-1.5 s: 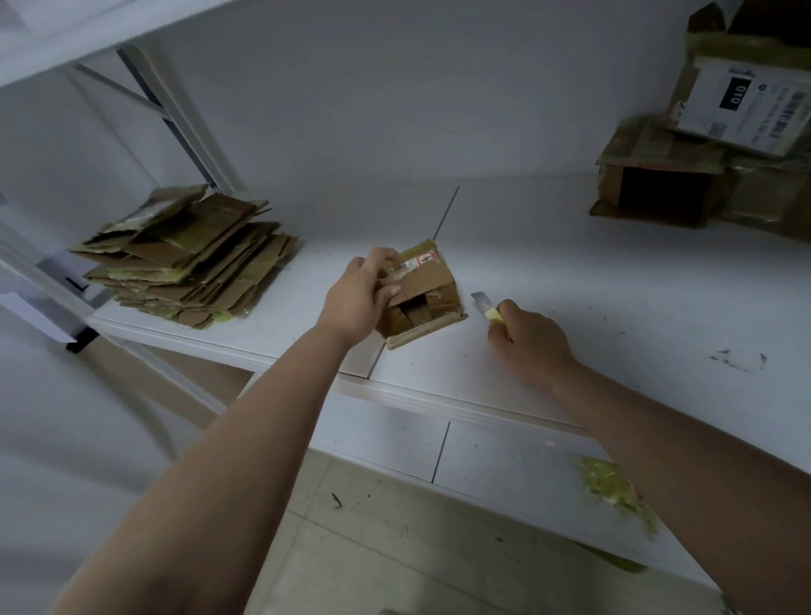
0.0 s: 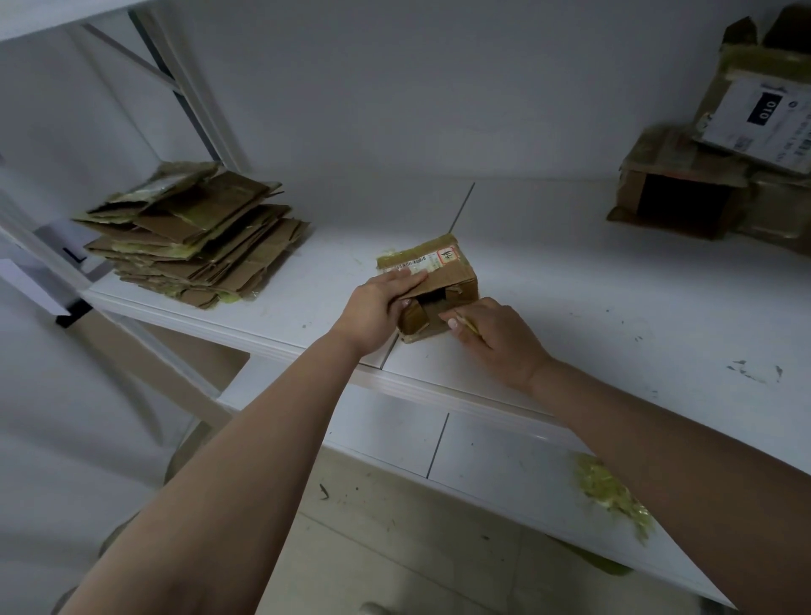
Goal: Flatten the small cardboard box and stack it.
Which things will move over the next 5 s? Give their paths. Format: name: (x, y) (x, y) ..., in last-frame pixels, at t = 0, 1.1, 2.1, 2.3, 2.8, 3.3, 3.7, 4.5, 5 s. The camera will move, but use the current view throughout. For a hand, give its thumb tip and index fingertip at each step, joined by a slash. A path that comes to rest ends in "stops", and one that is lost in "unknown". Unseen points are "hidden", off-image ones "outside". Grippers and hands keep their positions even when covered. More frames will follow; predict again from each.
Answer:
small cardboard box with red-marked label: (428, 287) (430, 292) (451, 298) (460, 300) (456, 300) (456, 299) (416, 310) (447, 336) (453, 336)
yellow utility knife: (469, 326) (489, 273) (513, 292) (525, 291) (558, 281) (501, 257) (440, 305) (487, 260) (482, 254)
left hand: (402, 298)/(420, 270) (406, 298)/(421, 269) (432, 315)/(424, 266) (416, 339)/(431, 270) (431, 320)/(424, 289) (459, 277)/(441, 236) (423, 341)/(407, 288) (457, 329)/(431, 267) (463, 331)/(439, 263)
right hand: (453, 319)/(444, 323) (454, 298)/(489, 271) (504, 302)/(498, 286) (515, 301)/(515, 301) (542, 285)/(540, 267) (488, 259)/(479, 248) (439, 305)/(435, 269) (475, 253)/(461, 261) (470, 250)/(457, 257)

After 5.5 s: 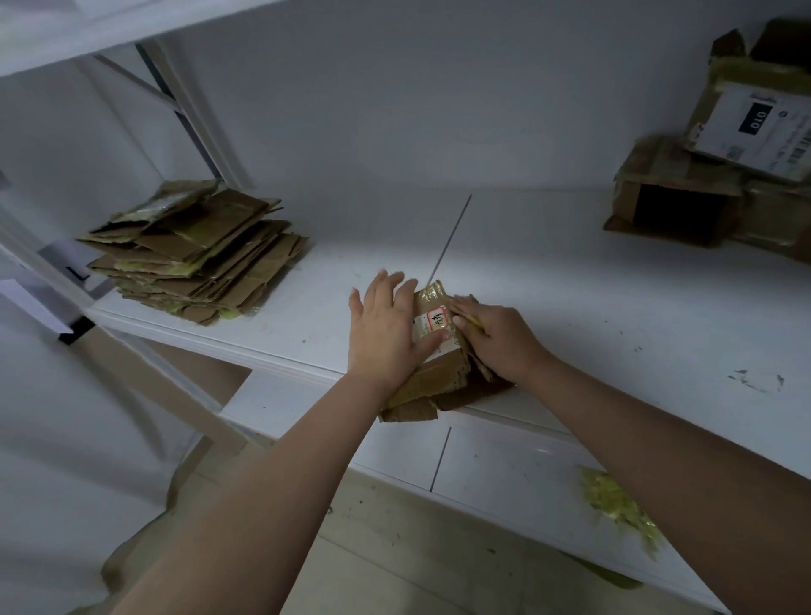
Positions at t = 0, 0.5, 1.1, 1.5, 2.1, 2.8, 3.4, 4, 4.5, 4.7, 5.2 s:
small cardboard box with red-marked label: (437, 353) (433, 356) (439, 336) (440, 339) (443, 338) (444, 326) (363, 283) (186, 187) (186, 216) (192, 225) (212, 257)
yellow utility knife: (471, 321) (450, 346) (452, 324) (450, 327) (462, 312) (514, 294) (402, 254) (209, 174) (192, 165) (167, 178) (201, 240)
left hand: (446, 326)/(414, 279) (451, 357)/(424, 314) (452, 339)/(432, 297) (450, 341)/(431, 298) (451, 339)/(425, 293) (432, 318)/(383, 320) (336, 290)/(279, 255) (123, 186)/(82, 156) (129, 206)/(118, 190) (142, 218)/(133, 202) (174, 248)/(179, 225)
right hand: (457, 318)/(445, 300) (450, 350)/(441, 309) (455, 332)/(450, 296) (453, 333)/(450, 291) (454, 312)/(450, 288) (506, 290)/(507, 302) (377, 268)/(403, 254) (175, 167)/(209, 171) (173, 165)/(200, 174) (161, 176)/(174, 177) (196, 242)/(199, 223)

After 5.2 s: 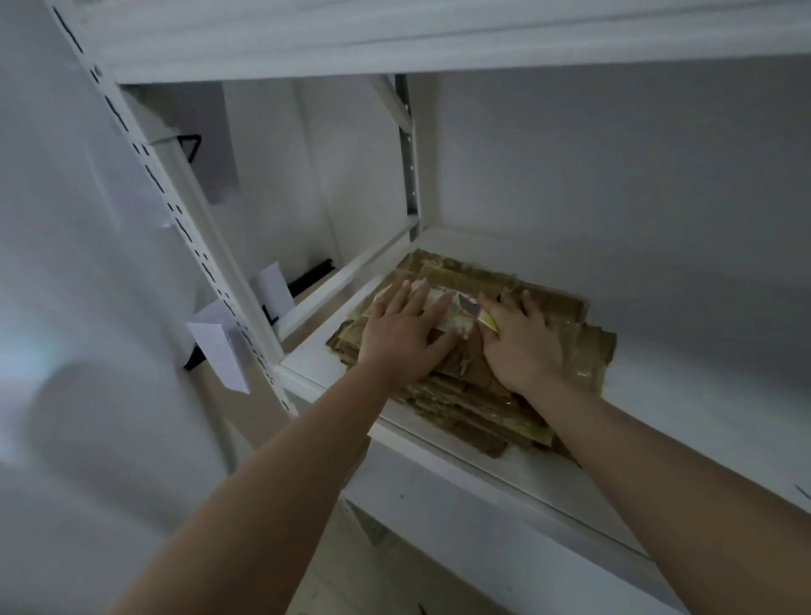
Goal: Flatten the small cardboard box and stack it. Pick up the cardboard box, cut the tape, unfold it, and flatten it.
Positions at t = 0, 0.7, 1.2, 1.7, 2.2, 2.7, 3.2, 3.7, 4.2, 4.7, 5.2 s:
small cardboard box with red-marked label: (459, 330) (463, 332) (471, 309) (481, 274) stops
yellow utility knife: (484, 317) (483, 323) (524, 316) (580, 311) (632, 358) outside outside outside outside outside outside
left hand: (460, 327)/(450, 288) (464, 335)/(451, 294) (476, 324)/(448, 285) (450, 280)/(444, 267) (458, 324)/(447, 288) outside outside outside outside outside outside
right hand: (483, 321)/(478, 290) (482, 327)/(479, 295) (514, 313)/(518, 283) (569, 302)/(563, 310) (627, 356)/(624, 344) outside outside outside outside outside outside

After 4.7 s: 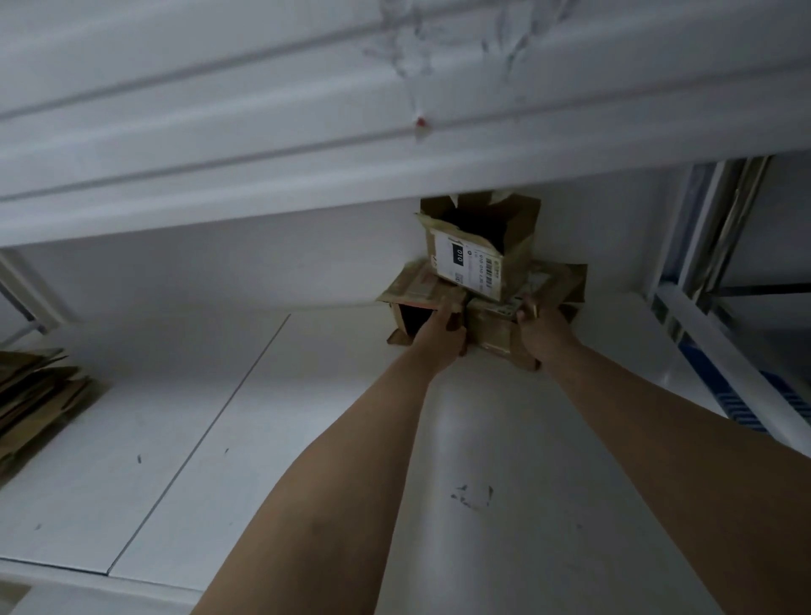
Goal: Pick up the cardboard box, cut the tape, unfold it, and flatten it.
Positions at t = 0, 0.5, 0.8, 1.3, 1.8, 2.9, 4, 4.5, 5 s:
yellow utility knife: (526, 311) (411, 341) (276, 374) (251, 381) (279, 379) (379, 395) (357, 402) (354, 381) (327, 421)
long cardboard box with white shipping label: (520, 317) (397, 351) (277, 380) (247, 388) (254, 393) (321, 433) (302, 418) (310, 413) (311, 411)
open cardboard box with orange-striped tape: (424, 302) (313, 349) (196, 378) (162, 392) (154, 394) stops
open cardboard box with 010 label: (479, 243) (375, 264) (244, 285) (213, 309) (224, 311) stops
left hand: (461, 330)/(451, 298) (317, 378)/(317, 343) (167, 414)/(173, 375) (97, 399)/(109, 385) (219, 415)/(201, 381) (285, 460)/(282, 409) (286, 430)/(256, 404) (297, 432)/(276, 383) (284, 426)/(282, 389)
right hand: (519, 311)/(520, 297) (411, 353)/(407, 348) (269, 387)/(267, 373) (241, 385)/(240, 376) (267, 385)/(262, 398) (376, 403)/(379, 396) (359, 404)/(353, 413) (356, 400)/(351, 406) (329, 433)/(322, 439)

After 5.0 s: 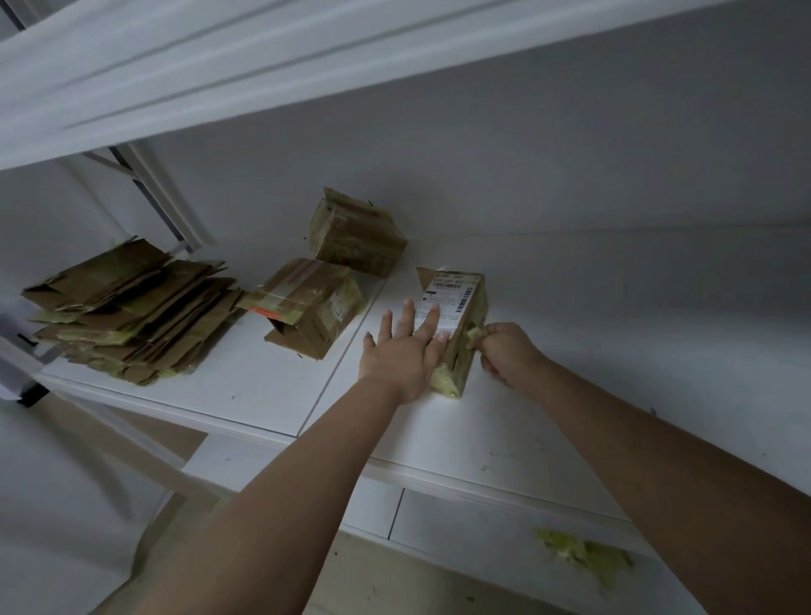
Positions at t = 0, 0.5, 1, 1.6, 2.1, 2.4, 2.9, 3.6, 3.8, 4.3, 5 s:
yellow utility knife: (475, 335) (470, 370) (502, 390) (476, 394) (478, 391) (479, 394) (474, 386) (477, 402) (503, 385) (518, 366) (512, 368)
long cardboard box with white shipping label: (450, 327) (451, 328) (448, 330) (444, 331) (443, 332) (443, 331) (443, 331) (441, 332) (443, 350) (436, 357) (436, 356)
left hand: (442, 334)/(434, 302) (443, 336)/(432, 304) (440, 336)/(428, 305) (443, 333)/(426, 306) (449, 334)/(429, 305) (448, 333)/(429, 305) (448, 333)/(429, 305) (463, 347)/(429, 306) (429, 373)/(424, 325) (423, 363)/(422, 325) (424, 365)/(424, 326)
right hand: (476, 347)/(472, 351) (469, 380)/(468, 387) (503, 397)/(509, 404) (486, 403)/(487, 396) (501, 409)/(492, 388) (490, 408)/(492, 400) (498, 432)/(490, 408) (495, 414)/(489, 397) (506, 392)/(509, 381) (528, 371)/(525, 364) (524, 374)/(522, 363)

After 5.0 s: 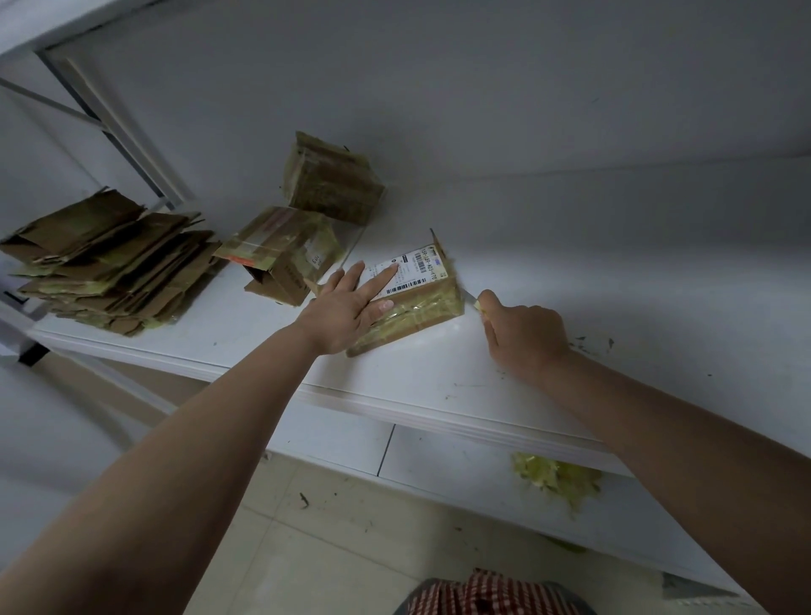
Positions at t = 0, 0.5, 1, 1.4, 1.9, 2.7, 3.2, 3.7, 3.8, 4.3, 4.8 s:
yellow utility knife: (478, 306) (484, 310) (486, 315) (440, 330) (421, 337) (428, 350) (428, 301) (430, 305) (432, 306) (448, 279) (443, 288)
left hand: (389, 302)/(392, 267) (388, 304)/(384, 265) (382, 302)/(384, 269) (380, 307)/(380, 268) (376, 309)/(377, 269) (375, 317)/(376, 268) (359, 316)/(352, 284) (365, 329)/(364, 290) (367, 332)/(364, 289) (355, 315)/(362, 299) (369, 308)/(345, 278)
right hand: (489, 310)/(488, 301) (499, 322)/(503, 318) (484, 320)/(498, 311) (441, 335)/(432, 322) (428, 344)/(409, 326) (431, 360)/(421, 345) (428, 331)/(430, 282) (442, 325)/(438, 289) (439, 321)/(436, 280) (431, 288)/(439, 267) (417, 294)/(440, 256)

